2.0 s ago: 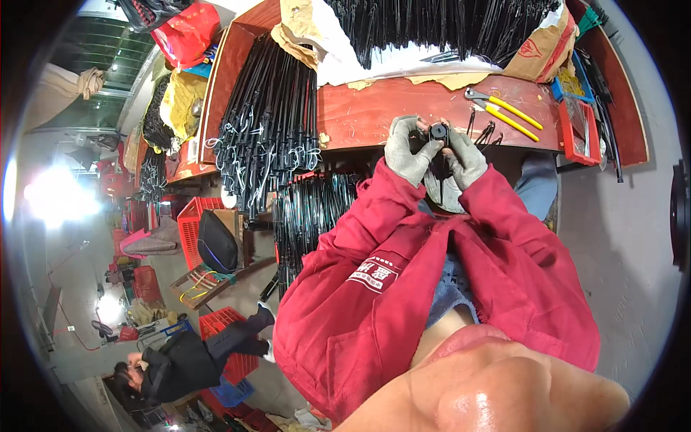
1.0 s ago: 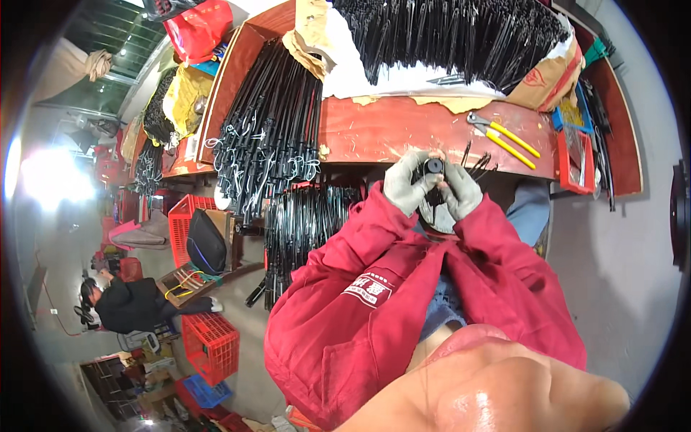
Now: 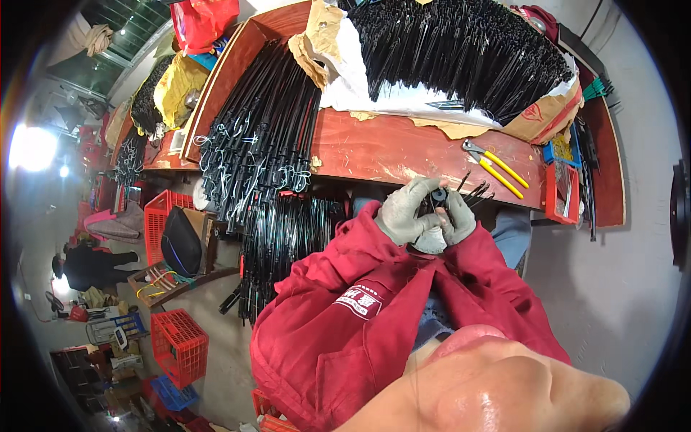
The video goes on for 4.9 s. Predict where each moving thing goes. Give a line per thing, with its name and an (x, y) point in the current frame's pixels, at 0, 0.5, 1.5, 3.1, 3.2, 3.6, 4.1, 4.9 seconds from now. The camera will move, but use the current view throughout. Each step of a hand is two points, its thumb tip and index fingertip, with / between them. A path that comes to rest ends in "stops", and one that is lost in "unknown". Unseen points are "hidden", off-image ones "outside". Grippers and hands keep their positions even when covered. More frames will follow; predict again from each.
left hand: (437, 223)/(439, 183) (431, 211)/(433, 184) (427, 209)/(429, 185) (437, 217)/(434, 180) (431, 212)/(427, 169) (433, 170)/(446, 169) (476, 53)/(632, 131) (396, 211)/(424, 201)
right hand: (440, 212)/(440, 184) (439, 211)/(439, 185) (436, 210)/(436, 186) (441, 212)/(442, 189) (441, 212)/(443, 188) (434, 196)/(447, 188) (429, 171)/(430, 154) (418, 200)/(418, 179)

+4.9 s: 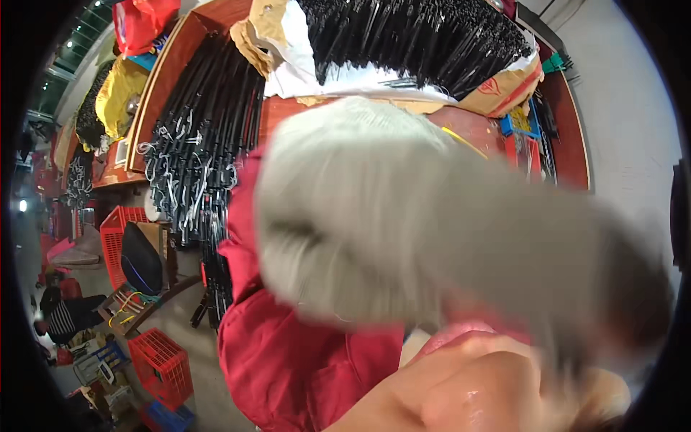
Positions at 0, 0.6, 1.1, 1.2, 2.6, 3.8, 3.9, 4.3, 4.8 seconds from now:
black umbrella frame with round hub: hidden (423, 193) (412, 187) (414, 176) (435, 183) (400, 194) (403, 190) (394, 192) (391, 199)
left hand: (451, 249)/(491, 230) (423, 415)/(444, 422) (429, 221)/(412, 170) (427, 206)/(407, 159) (433, 194)/(437, 178) (406, 207)/(405, 181) (407, 203)/(410, 179) (403, 208)/(399, 179) (400, 213)/(387, 183)
right hand: (401, 193)/(398, 169) (424, 206)/(423, 180) (419, 198)/(416, 169) (414, 192)/(412, 162) (437, 191)/(426, 181) (417, 216)/(414, 185) (412, 216)/(414, 182) (420, 215)/(413, 185) (415, 219)/(412, 193)

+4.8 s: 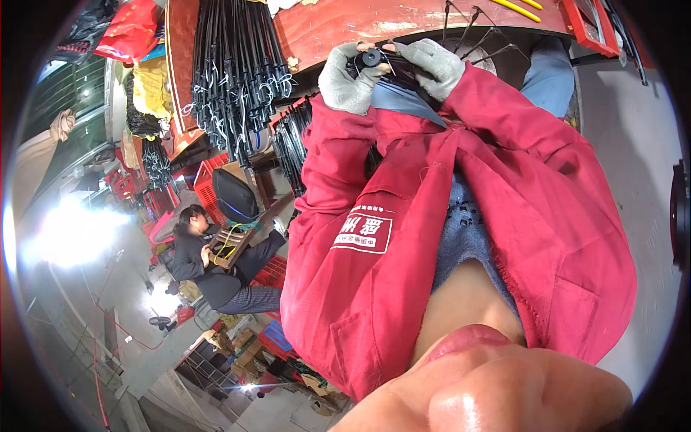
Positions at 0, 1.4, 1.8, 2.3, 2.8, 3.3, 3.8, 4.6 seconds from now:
black umbrella frame with round hub: (373, 58) (374, 64) (377, 63) (380, 56) (373, 61) (379, 51) (386, 62) (392, 58)
left hand: (383, 68)/(357, 45) (391, 75)/(366, 52) (399, 81)/(379, 52) (398, 67)/(370, 41) (382, 71)/(366, 50) (384, 63)/(363, 35) (403, 71)/(385, 46) (400, 67)/(374, 40)
right hand: (420, 73)/(390, 47) (419, 74)/(388, 50) (418, 76)/(388, 51) (423, 70)/(398, 37) (422, 71)/(391, 46) (419, 72)/(391, 41) (430, 69)/(400, 41) (434, 68)/(406, 40)

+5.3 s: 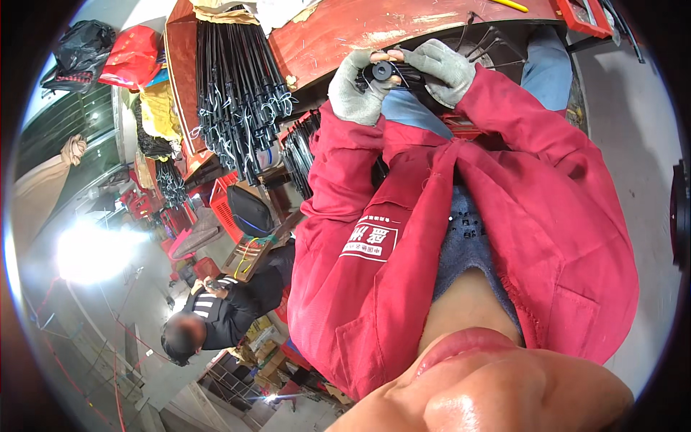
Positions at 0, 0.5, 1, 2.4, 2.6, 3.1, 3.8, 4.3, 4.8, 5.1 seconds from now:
black umbrella frame with round hub: (382, 72) (388, 73) (390, 72) (392, 75) (384, 66) (417, 95) (364, 69) (368, 63) (376, 62) (383, 61)
left hand: (396, 82)/(368, 53) (407, 84)/(378, 52) (409, 87)/(382, 57) (410, 84)/(391, 63) (406, 73)/(380, 57) (421, 107)/(402, 71) (367, 81)/(346, 54) (374, 75)/(351, 52) (385, 76)/(365, 54) (386, 65)/(365, 46)
right hand: (435, 77)/(397, 55) (430, 78)/(403, 54) (430, 75)/(404, 52) (424, 84)/(394, 51) (417, 75)/(389, 46) (427, 89)/(409, 74) (402, 72)/(397, 70) (396, 75)/(391, 69) (399, 80)/(397, 77) (408, 73)/(408, 72)

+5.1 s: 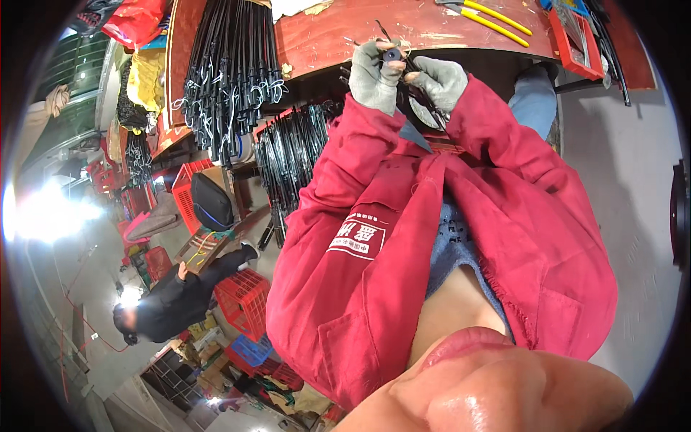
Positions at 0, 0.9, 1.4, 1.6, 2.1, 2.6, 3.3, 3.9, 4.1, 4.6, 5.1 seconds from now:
black umbrella frame with round hub: (393, 57) (428, 58) (401, 72) (397, 76) (403, 72) (401, 69) (395, 59) (402, 54) (415, 58) (419, 58) (414, 62)
yellow-handled cutting pliers: (486, 16) (486, 16) (486, 16) (486, 16) hidden hidden (473, 29) (462, 59) (470, 65) (468, 66) (461, 62)
left hand: (399, 59)/(382, 38) (420, 60)/(420, 57) (397, 62)/(401, 54) (398, 62)/(403, 56) (418, 72)/(412, 47) (414, 75)/(415, 52) (422, 66)/(406, 43) (441, 76)/(426, 44) (439, 81)/(438, 48) (449, 81)/(445, 44) (440, 78)/(436, 49)
right hand: (413, 74)/(412, 74) (442, 75)/(434, 69) (420, 89)/(420, 94) (423, 92)/(424, 97) (423, 83)/(426, 90) (420, 83)/(419, 81) (490, 54)/(483, 40) (488, 83)/(467, 54) (483, 81)/(462, 51) (483, 87)/(464, 55) (485, 84)/(459, 52)

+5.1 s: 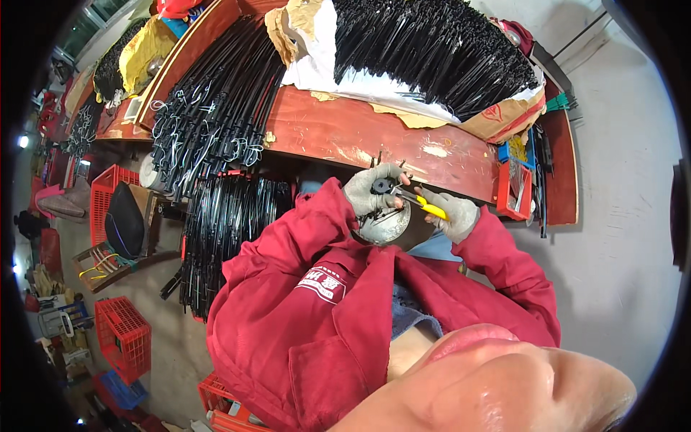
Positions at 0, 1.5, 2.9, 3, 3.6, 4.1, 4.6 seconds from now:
black umbrella frame with round hub: (382, 188) (357, 183) (356, 173) (358, 175) (365, 178) (365, 173) (391, 150)
yellow-handled cutting pliers: (423, 203) (414, 201) (413, 198) (412, 200) (415, 197) (418, 179) (435, 173)
left hand: (398, 208)/(403, 183) (373, 211)/(383, 178) (372, 198)/(389, 163) (373, 198)/(390, 163) (385, 205)/(396, 167) (384, 189)/(387, 154) (399, 155)/(401, 121)
right hand: (428, 219)/(419, 190) (428, 221)/(429, 180) (429, 207)/(423, 179) (425, 209)/(419, 181) (417, 213)/(412, 194) (441, 184)/(443, 170) (383, 211)/(377, 175)

